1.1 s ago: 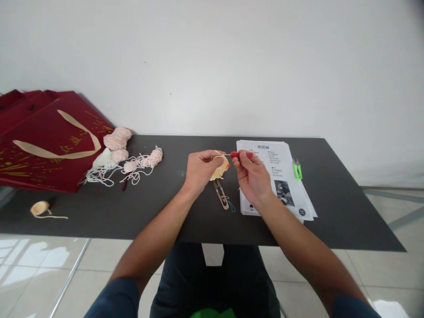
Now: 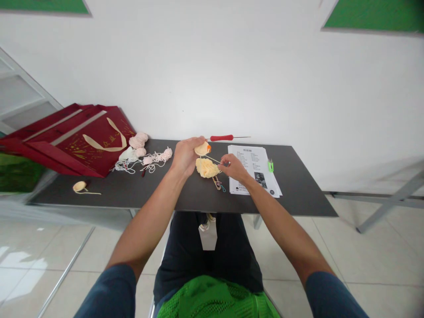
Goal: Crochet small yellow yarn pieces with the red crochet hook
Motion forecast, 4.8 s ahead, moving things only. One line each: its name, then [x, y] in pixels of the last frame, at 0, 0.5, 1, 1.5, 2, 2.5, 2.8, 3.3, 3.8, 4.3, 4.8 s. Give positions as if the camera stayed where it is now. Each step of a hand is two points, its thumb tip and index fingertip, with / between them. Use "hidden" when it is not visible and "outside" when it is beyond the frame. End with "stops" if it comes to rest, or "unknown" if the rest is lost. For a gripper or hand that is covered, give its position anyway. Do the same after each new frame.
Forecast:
red crochet hook: [222, 138] [211, 137] [194, 134] [194, 137] [218, 138] [223, 141] [223, 145] stops
small yellow crochet piece with orange marker: [203, 148] [193, 148] [179, 144] [181, 147] [205, 145] [210, 149] [209, 150] [209, 154] stops
yellow yarn ball: [207, 168] [209, 169] [227, 166] [228, 166] [220, 160] stops
left hand: [207, 138]/[205, 141] [196, 137]/[195, 141] [181, 136]/[180, 138] [181, 139]/[181, 142] [208, 136]/[208, 140] [212, 145]/[213, 145] [213, 147]/[212, 144] [212, 149]/[213, 146] [213, 148]/[213, 146] [214, 151]/[212, 142] [213, 150]/[210, 140]
right hand: [218, 166]/[221, 167] [211, 170]/[209, 158] [237, 145]/[236, 147] [226, 159]/[225, 151] [220, 164]/[212, 143] [220, 139]/[218, 142] [222, 143]/[219, 143] [221, 146]/[220, 146] stops

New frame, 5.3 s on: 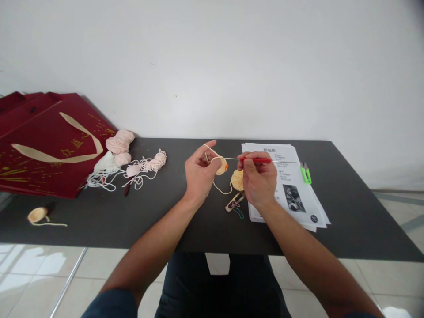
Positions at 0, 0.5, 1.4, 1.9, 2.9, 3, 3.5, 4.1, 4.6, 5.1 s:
red crochet hook: [255, 161] [251, 167] [241, 177] [250, 161] [260, 160] [260, 160] [246, 158] [243, 176] [250, 159] [255, 160]
small yellow crochet piece with orange marker: [221, 165] [220, 165] [221, 160] [224, 164] [218, 170] [218, 169] [222, 165] [222, 165] [221, 167] [212, 170]
left hand: [222, 159]/[216, 142] [221, 158]/[214, 144] [222, 155]/[213, 144] [224, 158]/[220, 142] [223, 164]/[224, 149] [222, 164]/[224, 150] [226, 162]/[223, 151] [225, 156]/[219, 141] [227, 161]/[223, 144] [219, 164]/[223, 147]
right hand: [245, 157]/[249, 158] [238, 164]/[242, 163] [228, 172]/[227, 166] [238, 160]/[242, 158] [245, 159]/[250, 160] [246, 159]/[251, 160] [239, 157]/[240, 156] [231, 170]/[231, 163] [241, 158]/[245, 156] [244, 161]/[248, 158]

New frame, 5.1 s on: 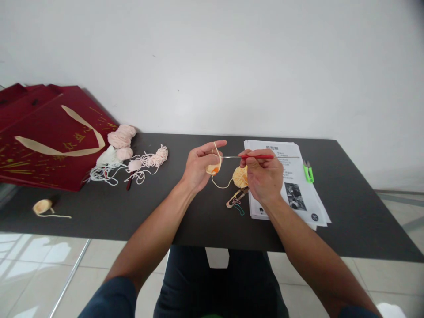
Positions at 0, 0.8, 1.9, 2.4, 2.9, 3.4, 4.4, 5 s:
red crochet hook: [258, 156] [246, 156] [259, 159] [256, 165] [248, 171] [243, 172] [259, 161] [261, 155]
small yellow crochet piece with orange marker: [213, 166] [224, 163] [222, 163] [221, 162] [219, 158] [222, 156] [220, 163] [220, 165]
left hand: [221, 160]/[226, 143] [231, 158]/[225, 138] [224, 158]/[221, 140] [223, 154]/[218, 140] [219, 152]/[214, 143] [223, 151]/[214, 140] [224, 157]/[223, 142] [226, 160]/[226, 148]
right hand: [246, 157]/[251, 155] [239, 154]/[241, 153] [246, 157]/[252, 157] [242, 160]/[247, 160] [236, 167]/[236, 164] [233, 169]/[232, 163] [244, 159]/[249, 159] [250, 156]/[256, 156]

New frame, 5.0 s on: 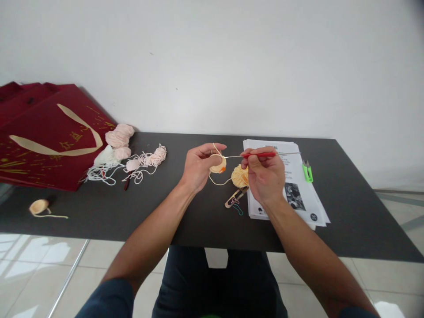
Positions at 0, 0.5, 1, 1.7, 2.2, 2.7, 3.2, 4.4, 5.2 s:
red crochet hook: [260, 155] [247, 154] [246, 164] [252, 156] [256, 156] [249, 153] [243, 156] [259, 156] [246, 174]
left hand: [224, 160]/[225, 148] [224, 156]/[224, 147] [225, 152]/[221, 140] [225, 157]/[223, 142] [219, 159]/[225, 148] [227, 160]/[226, 153] [229, 159]/[227, 143] [227, 156]/[220, 139] [218, 152]/[213, 141]
right hand: [248, 155]/[254, 155] [242, 151]/[243, 151] [234, 162]/[236, 156] [243, 155]/[248, 153] [245, 157]/[251, 156] [245, 153]/[245, 152] [238, 154]/[239, 154] [247, 155]/[253, 156] [235, 169]/[234, 167]

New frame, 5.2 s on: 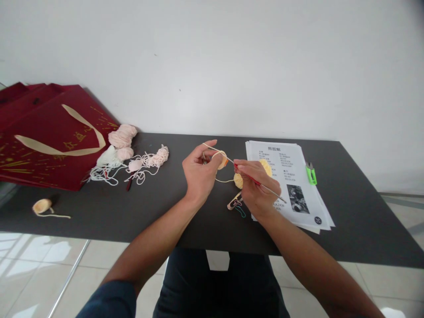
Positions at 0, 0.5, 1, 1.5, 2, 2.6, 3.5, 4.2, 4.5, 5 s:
red crochet hook: [250, 176] [246, 175] [255, 160] [252, 165] [257, 163] [261, 156] [250, 155] [262, 159] [256, 170] [247, 174]
left hand: [221, 153]/[216, 142] [227, 154]/[220, 139] [231, 159]/[224, 139] [224, 153]/[215, 136] [220, 155]/[218, 138] [225, 158]/[227, 144] [226, 158]/[220, 140] [226, 158]/[221, 139] [225, 156]/[218, 140] [227, 152]/[218, 138]
right hand: [239, 171]/[238, 169] [234, 170]/[235, 164] [244, 159]/[249, 158] [241, 163]/[244, 157] [245, 161]/[249, 158] [257, 151]/[256, 156] [246, 154]/[246, 153] [250, 158]/[255, 158] [244, 167]/[243, 165] [234, 170]/[233, 164]

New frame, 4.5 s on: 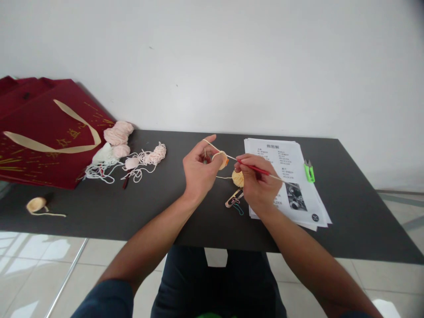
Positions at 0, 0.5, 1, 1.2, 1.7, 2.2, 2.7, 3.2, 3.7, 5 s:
red crochet hook: [254, 168] [245, 171] [254, 165] [256, 166] [266, 156] [251, 155] [249, 156] [247, 163] [252, 155] [248, 153]
left hand: [223, 153]/[216, 137] [225, 149]/[217, 134] [226, 158]/[222, 141] [224, 157]/[222, 137] [226, 162]/[230, 145] [231, 159]/[229, 152] [229, 156]/[226, 141] [227, 151]/[222, 140] [228, 154]/[224, 139] [231, 156]/[229, 153]
right hand: [243, 164]/[242, 163] [233, 168]/[231, 161] [242, 162]/[243, 162] [244, 163]/[245, 163] [251, 155]/[258, 155] [244, 153]/[247, 153] [241, 155]/[243, 153] [238, 161]/[237, 155] [244, 154]/[247, 153] [246, 151]/[247, 152]

